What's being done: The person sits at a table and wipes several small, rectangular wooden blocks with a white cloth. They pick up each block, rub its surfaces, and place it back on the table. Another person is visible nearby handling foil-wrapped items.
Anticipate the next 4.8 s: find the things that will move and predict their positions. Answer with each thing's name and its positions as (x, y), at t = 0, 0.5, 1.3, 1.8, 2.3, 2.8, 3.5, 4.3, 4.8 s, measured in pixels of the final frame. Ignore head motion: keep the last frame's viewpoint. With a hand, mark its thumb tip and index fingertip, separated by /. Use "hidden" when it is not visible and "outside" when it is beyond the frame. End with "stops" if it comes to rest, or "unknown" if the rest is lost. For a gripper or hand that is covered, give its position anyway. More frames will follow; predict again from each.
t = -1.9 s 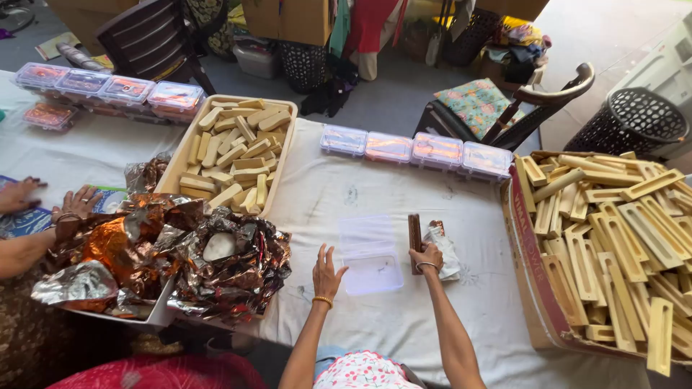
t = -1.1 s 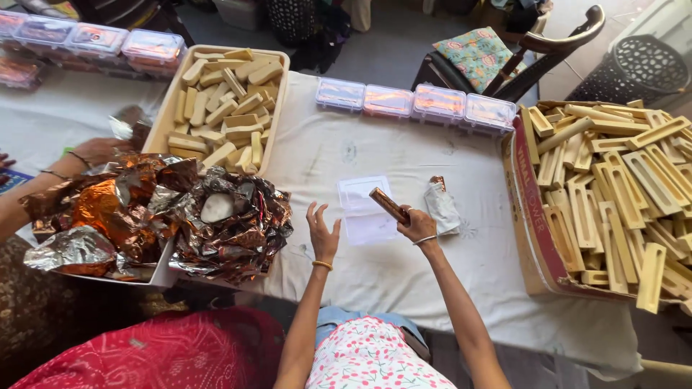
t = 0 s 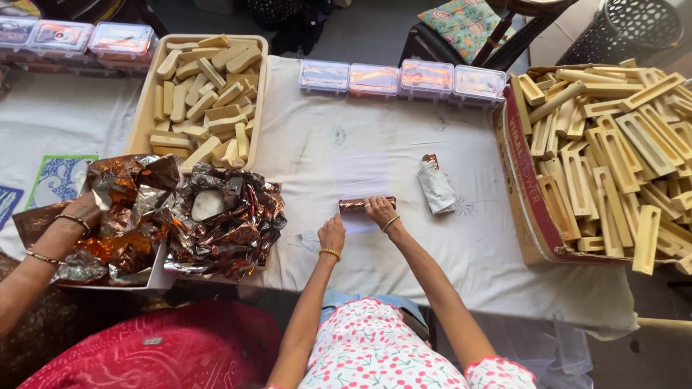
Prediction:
copper foil-wrapped block: (431, 165) (431, 165) (443, 185) (434, 181) (395, 198) (380, 202) (391, 215) (371, 219) (368, 224)
left hand: (341, 223)/(339, 215) (341, 225)/(340, 214) (348, 226)/(341, 214) (346, 233)/(341, 216) (364, 201)/(377, 198) (380, 215)/(382, 208) (350, 218)/(335, 205) (355, 230)/(358, 211) (365, 241)/(362, 211)
right hand: (371, 206)/(367, 197) (376, 206)/(377, 191) (455, 178)/(469, 172) (430, 195)/(442, 189) (399, 208)/(392, 200) (379, 222)/(390, 203) (401, 219)/(398, 208) (376, 224)/(372, 213) (378, 211)/(382, 209)

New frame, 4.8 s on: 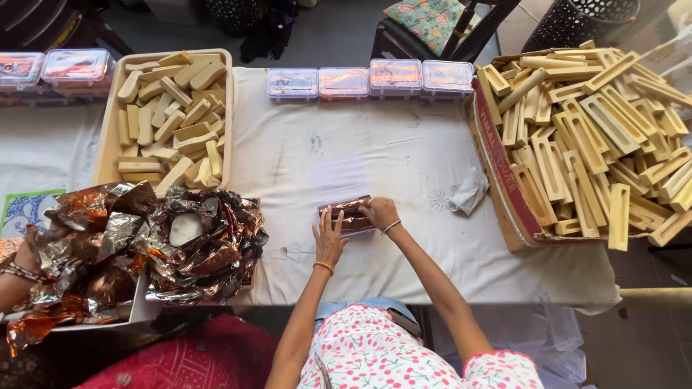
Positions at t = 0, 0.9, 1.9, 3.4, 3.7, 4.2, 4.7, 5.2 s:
clear plastic box with hinged lid: (346, 218) (352, 209) (354, 209) (309, 70) (315, 38) (400, 28) stops
left hand: (348, 240)/(342, 210) (327, 223)/(306, 207) (338, 216)/(322, 212) (296, 188)/(266, 170) (305, 195)/(283, 175) (309, 203)/(290, 183) (353, 165)/(331, 140) (391, 216)/(370, 197)
right hand: (358, 208)/(363, 205) (373, 227)/(372, 203) (362, 239)/(377, 208) (331, 87)/(327, 94) (329, 50)/(325, 62) (347, 84)/(354, 91) (407, 219)/(410, 217) (443, 262)/(443, 260)

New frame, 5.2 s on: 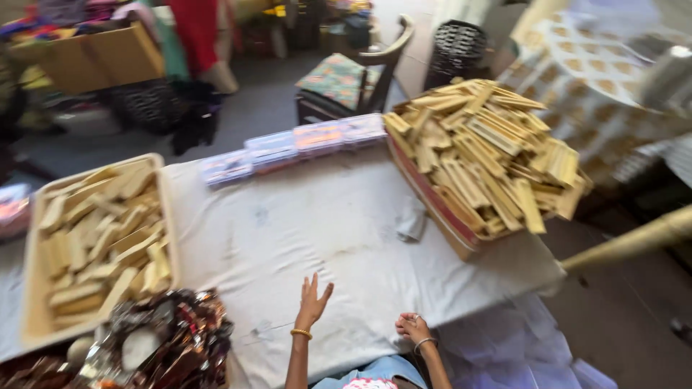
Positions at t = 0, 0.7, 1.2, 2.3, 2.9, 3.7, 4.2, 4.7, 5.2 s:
white cloth: (411, 219) (411, 219) (411, 219) (411, 219) (411, 219) (391, 270) (339, 293) (258, 316) (208, 335)
grooved wooden block: hidden hidden hidden (318, 298) (276, 308) (284, 305) (290, 307) (281, 311) (287, 303)
grooved wooden block: hidden hidden hidden (327, 291) (365, 282) (342, 268) stops
left hand: (334, 286)/(313, 272) (220, 323)/(257, 281) (302, 310)/(275, 297) (298, 297)/(308, 294) (266, 323)/(271, 316) (276, 312)/(273, 306) (289, 323)/(281, 313) (280, 323)/(277, 313) (275, 314)/(278, 309)
right hand: (400, 314)/(401, 312) (466, 182)/(472, 177) (469, 168)/(474, 167) (324, 298)/(311, 293) (353, 277)/(355, 273) (400, 268)/(407, 260) (362, 282)/(369, 275) (298, 305)/(299, 297) (271, 326)/(269, 317)

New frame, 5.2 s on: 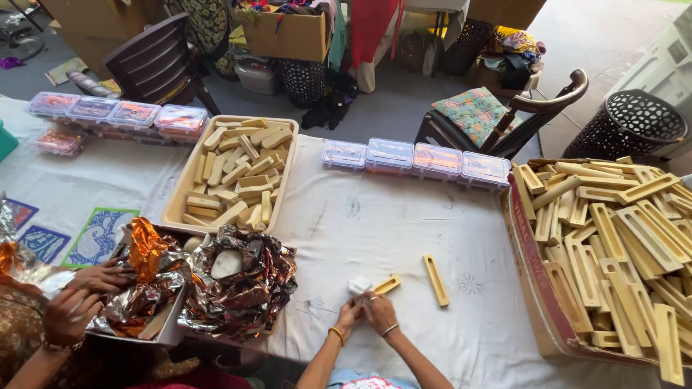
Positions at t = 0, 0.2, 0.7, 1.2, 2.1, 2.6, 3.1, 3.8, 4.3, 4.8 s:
white cloth: (360, 287) (380, 276) (367, 289) (372, 298) (391, 284) (386, 292) (398, 291) (374, 305) (377, 307) (383, 305)
grooved wooden block: (378, 290) (373, 294) (382, 287) (385, 290) (376, 297) (379, 297) (383, 298) (390, 292) (391, 293) (393, 296)
left hand: (365, 294)/(367, 291) (360, 297)/(364, 291) (364, 298)/(359, 287) (367, 296)/(366, 287) (365, 302)/(365, 292) (363, 302)/(363, 294) (373, 308)/(370, 293) (372, 307)/(368, 292) (371, 308)/(370, 293) (377, 307)/(374, 292)
right hand: (361, 304)/(362, 296) (377, 288)/(380, 284) (375, 295)/(374, 294) (368, 290)/(373, 292) (389, 288)/(388, 283) (369, 311)/(374, 290) (386, 299)/(392, 293) (364, 308)/(371, 305) (370, 310)/(372, 306) (380, 302)/(382, 299)

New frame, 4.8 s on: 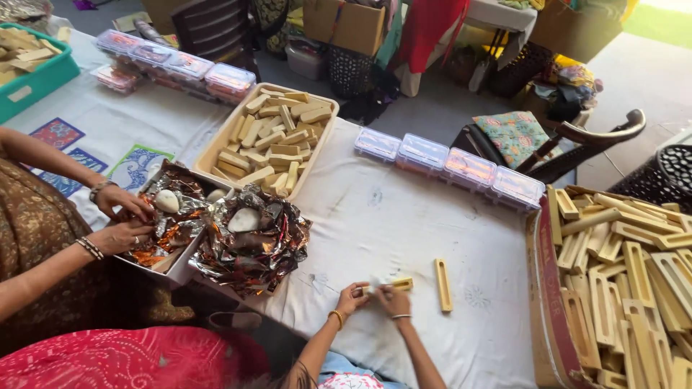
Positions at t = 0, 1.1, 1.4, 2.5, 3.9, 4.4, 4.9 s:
white cloth: (377, 286) (388, 278) (382, 280) (372, 280) (384, 285) (371, 287) (371, 284)

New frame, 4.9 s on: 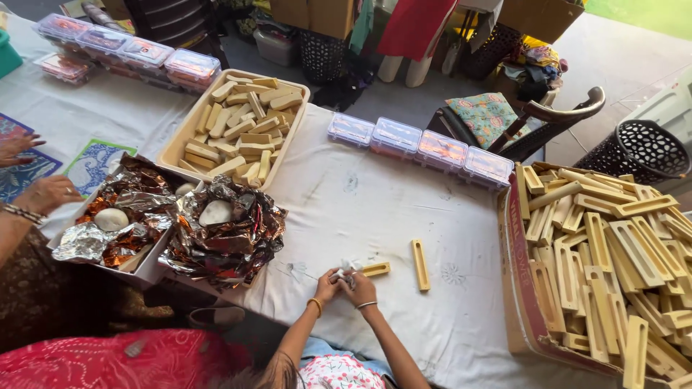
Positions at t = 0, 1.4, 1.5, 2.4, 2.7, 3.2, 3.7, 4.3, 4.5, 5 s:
white cloth: (347, 271) (375, 265) (377, 265) (355, 277) (363, 273) (359, 280) (369, 278) (379, 272) (382, 268) (369, 262)
grooved wooden block: (368, 272) (358, 275) (357, 275) (369, 277) (369, 278) (368, 280) (361, 282) (357, 282) (361, 279) (357, 275)
left hand: (346, 274)/(345, 262) (344, 276)/(344, 267) (345, 277)/(344, 267) (350, 280)/(348, 269) (350, 280)/(350, 270) (348, 280)/(348, 271) (352, 282)/(352, 274) (347, 283)/(347, 274) (347, 282)/(348, 272) (284, 240)/(254, 238)
right hand: (342, 278)/(347, 272) (367, 270)/(368, 268) (372, 270)/(375, 267) (353, 281)/(354, 278) (355, 276)/(359, 275) (354, 278)/(358, 276) (368, 283)/(363, 273) (381, 279)/(376, 274) (382, 276)/(377, 268) (373, 272)/(368, 258)

